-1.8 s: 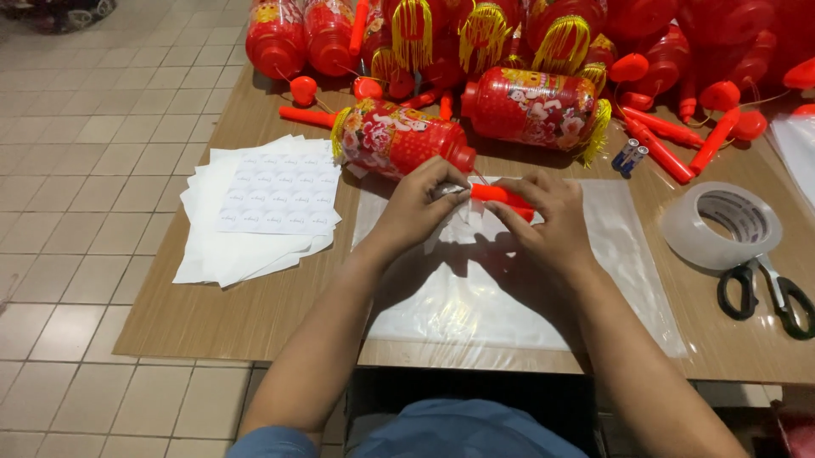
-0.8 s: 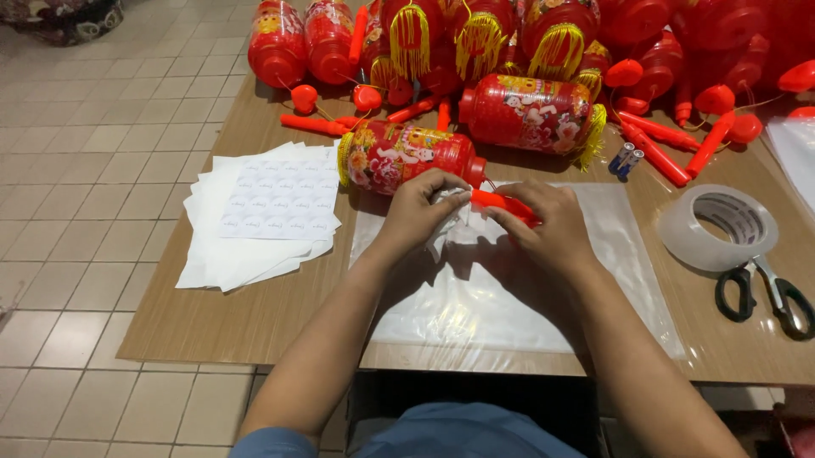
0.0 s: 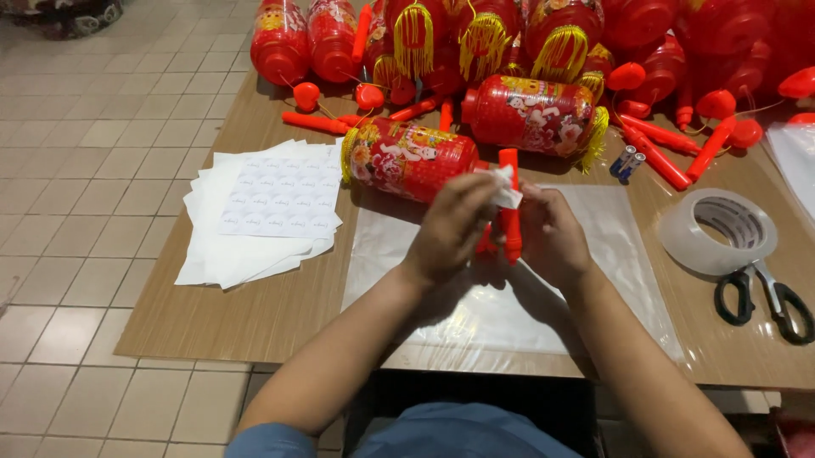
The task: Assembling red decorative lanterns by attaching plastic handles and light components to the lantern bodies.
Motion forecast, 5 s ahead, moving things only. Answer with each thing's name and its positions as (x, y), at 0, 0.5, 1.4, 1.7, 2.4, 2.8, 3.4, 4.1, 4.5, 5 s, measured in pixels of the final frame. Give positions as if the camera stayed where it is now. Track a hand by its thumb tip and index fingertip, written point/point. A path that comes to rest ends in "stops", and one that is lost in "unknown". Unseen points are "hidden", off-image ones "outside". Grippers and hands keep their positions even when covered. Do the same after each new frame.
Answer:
red plastic lantern handle: (509, 206) (487, 223) (482, 205) (484, 213) (479, 201) (475, 206) (476, 206) (500, 238) (507, 250) (514, 224)
red plastic heart piece: (485, 240) (491, 262) (492, 242) (495, 240) (500, 236) (502, 239) (515, 205) (495, 212) (483, 217) (475, 202)
crumpled white tissue: (502, 190) (465, 162) (445, 164) (467, 186) (450, 196) (440, 202) (444, 211) (445, 166) (475, 192) (453, 185)
left hand: (491, 211)/(500, 183) (474, 193)/(483, 172) (479, 192)/(479, 178) (493, 214)/(495, 191) (481, 225)/(489, 183) (455, 218)/(456, 182) (462, 228)/(456, 204) (445, 173)/(449, 156) (471, 198)/(480, 186) (448, 177)/(459, 173)
right hand: (528, 184)/(490, 184) (492, 217)/(474, 179) (486, 229)/(497, 173) (493, 230)/(497, 177) (492, 221)/(508, 190) (496, 222)/(496, 201) (493, 221)/(511, 191) (489, 214)/(483, 211) (472, 227)/(473, 222) (506, 195)/(489, 202)

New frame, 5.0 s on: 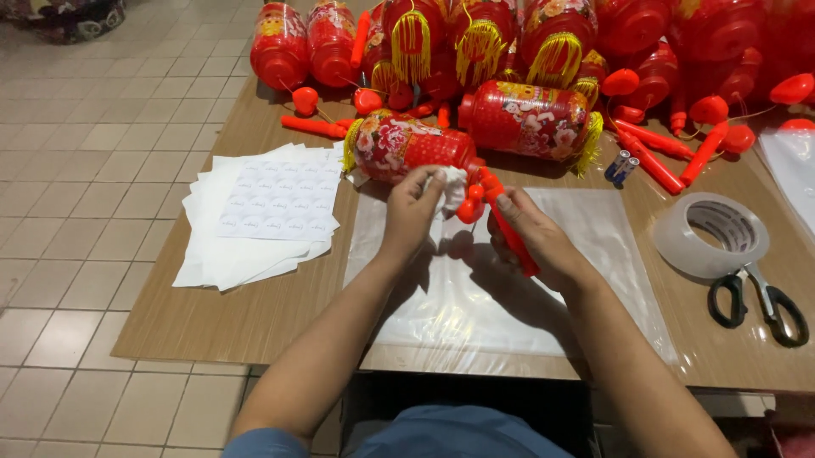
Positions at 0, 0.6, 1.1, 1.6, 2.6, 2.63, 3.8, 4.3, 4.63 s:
red plastic lantern handle: (509, 226) (491, 235) (519, 224) (513, 278) (527, 275) (534, 274) (505, 299) stops
red plastic heart piece: (471, 205) (474, 204) (477, 204) (474, 233) (487, 211) (487, 211) hidden hidden (508, 233)
crumpled white tissue: (450, 188) (454, 208) (417, 177) (422, 179) (484, 196) (492, 195) (505, 206) stops
left hand: (445, 180)/(455, 177) (457, 183)/(462, 181) (404, 158)/(411, 155) (403, 163)/(405, 163) (480, 207)/(483, 192) (486, 213)/(489, 197) (513, 256)/(524, 224) (511, 243)/(517, 219) (504, 245)/(513, 222)
right hand: (501, 198)/(484, 204) (484, 208)/(471, 229) (501, 205)/(501, 208) (482, 244)/(502, 239) (489, 216)/(479, 192) (495, 216)/(484, 192) (528, 174)/(482, 187) (544, 173)/(492, 187) (544, 177)/(496, 192)

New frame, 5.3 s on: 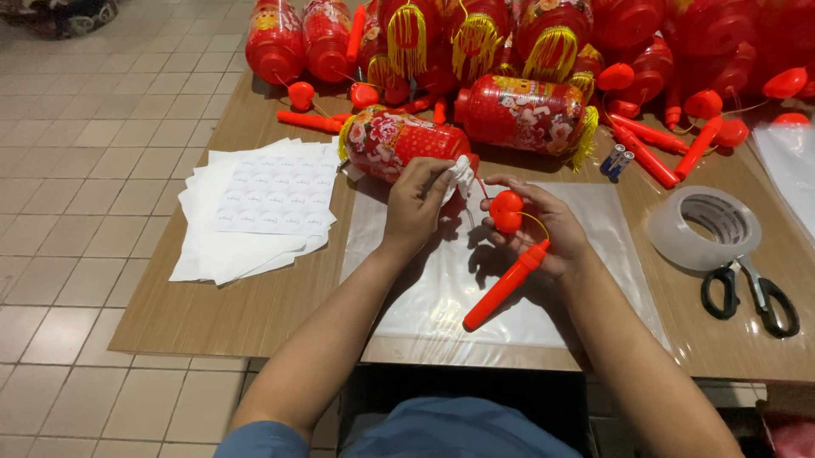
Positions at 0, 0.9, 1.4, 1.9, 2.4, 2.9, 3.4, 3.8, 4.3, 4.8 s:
red floral lantern with yellow tassel: (407, 148) (443, 143) stops
red plastic lantern handle: (506, 286) (413, 287) stops
red plastic heart piece: (506, 211) (491, 202) (486, 209) (480, 216) (475, 222) (473, 223) (469, 214) (466, 228) hidden hidden
crumpled white tissue: (460, 176) (499, 220) (499, 216) (492, 205) (464, 204) (470, 206) (448, 199) (452, 208) (485, 198) (480, 189)
left hand: (447, 172)/(454, 164) (498, 230)/(500, 223) (495, 245)/(501, 225) (490, 212)/(489, 208) (478, 204)/(481, 196) (478, 209)/(480, 201) (468, 213)/(465, 192) (467, 228)/(472, 203) (498, 224)/(506, 221) (496, 216)/(500, 210)
right hand: (516, 184)/(490, 182) (510, 180)/(466, 183) (511, 172)/(463, 194) (508, 186)/(474, 197) (473, 236)/(485, 187) (463, 236)/(476, 199) (468, 225)/(476, 190) (466, 241)/(475, 202) (493, 192)/(491, 188) (499, 190)/(505, 194)

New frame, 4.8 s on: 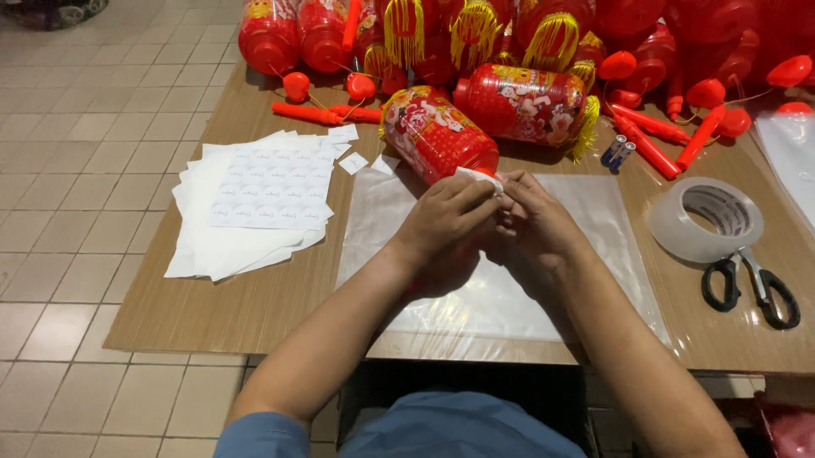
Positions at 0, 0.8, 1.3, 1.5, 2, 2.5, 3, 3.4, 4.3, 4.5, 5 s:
red floral lantern with yellow tassel: (438, 135) (438, 135) (445, 169) (444, 167) (444, 167) (456, 158) (444, 175) (447, 172) (439, 172) (438, 179) (437, 181)
red plastic lantern handle: (413, 281) (413, 281) (413, 281) (413, 281) (438, 280) (415, 318) stops
red plastic heart piece: hidden (476, 199) (470, 279) (470, 279) (533, 251) (507, 279) stops
crumpled white tissue: (480, 179) (451, 165) (409, 130) (402, 127) (396, 125) (401, 132) (476, 153) (486, 160) (483, 158) (407, 122) (404, 123)
left hand: (497, 207)/(501, 201) (465, 174)/(461, 169) (411, 141)/(416, 129) (402, 136)/(409, 125) (392, 135)/(399, 123) (400, 138)/(400, 125) (486, 196)/(495, 158) (508, 221)/(509, 175) (502, 212)/(501, 166) (417, 146)/(411, 118) (416, 149)/(413, 123)
right hand: (500, 181)/(505, 184) (489, 198)/(489, 185) (495, 221)/(491, 207) (457, 267)/(454, 244) (461, 291)/(460, 267) (465, 214)/(499, 127) (461, 235)/(498, 157) (465, 233)/(502, 171) (462, 235)/(495, 156) (458, 241)/(480, 157) (468, 248)/(478, 166)

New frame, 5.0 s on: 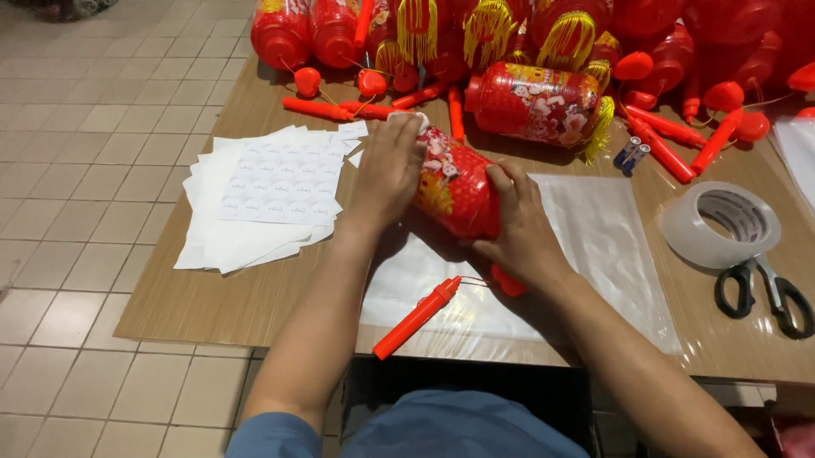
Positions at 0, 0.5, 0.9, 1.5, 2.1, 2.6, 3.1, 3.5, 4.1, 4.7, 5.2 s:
red floral lantern with yellow tassel: (446, 179) (454, 172) (447, 185) (452, 182) (454, 184) (447, 185) (457, 169) (453, 183) (458, 189) stops
crumpled white tissue: (414, 121) (466, 145) (416, 122) (418, 121) (418, 119) (415, 120) (490, 157) (428, 128) (429, 125) (427, 126) (440, 129)
left hand: (426, 147)/(422, 121) (485, 198)/(486, 158) (430, 153)/(427, 125) (434, 156)/(429, 127) (444, 158)/(436, 126) (426, 144)/(421, 121) (511, 215)/(510, 165) (455, 170)/(451, 140) (445, 157)/(440, 128) (433, 152)/(430, 124) (453, 164)/(454, 136)
right hand: (475, 248)/(488, 166) (465, 238)/(505, 166) (466, 253)/(489, 171) (468, 248)/(489, 170) (465, 247)/(488, 174) (460, 253)/(481, 180) (478, 229)/(516, 159) (471, 253)/(496, 176) (469, 245)/(503, 170) (468, 258)/(494, 165) (471, 258)/(493, 171)

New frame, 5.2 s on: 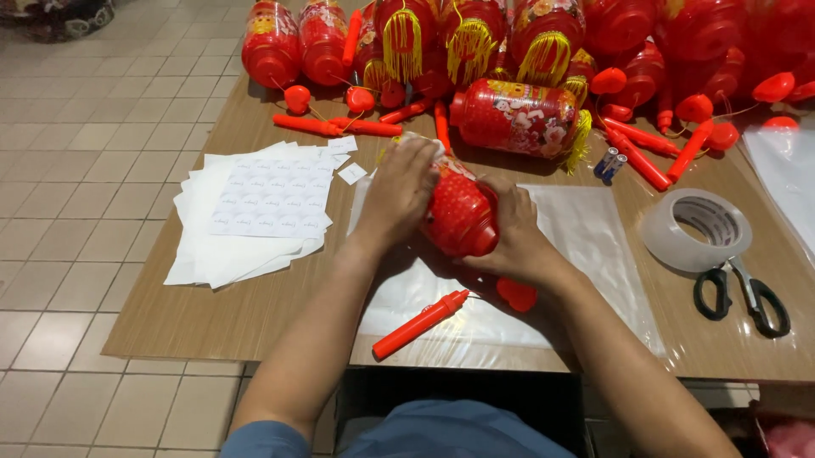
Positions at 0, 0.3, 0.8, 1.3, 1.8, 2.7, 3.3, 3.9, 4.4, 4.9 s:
crumpled white tissue: (427, 144) (413, 139) (439, 153) (464, 170) (461, 172) (457, 165) (441, 162) (448, 160) (413, 146) (408, 144)
left hand: (439, 177)/(440, 150) (427, 167)/(426, 142) (451, 188)/(452, 157) (488, 219)/(487, 179) (492, 228)/(493, 187) (484, 214)/(481, 177) (479, 207)/(475, 173) (465, 193)/(460, 164) (448, 181)/(436, 157) (419, 163)/(416, 144)
right hand: (459, 267)/(478, 183) (459, 244)/(482, 182) (461, 263)/(488, 182) (462, 260)/(490, 178) (460, 268)/(489, 175) (466, 267)/(489, 176) (465, 269)/(485, 178) (467, 275)/(483, 180) (463, 254)/(487, 186) (451, 279)/(479, 180)

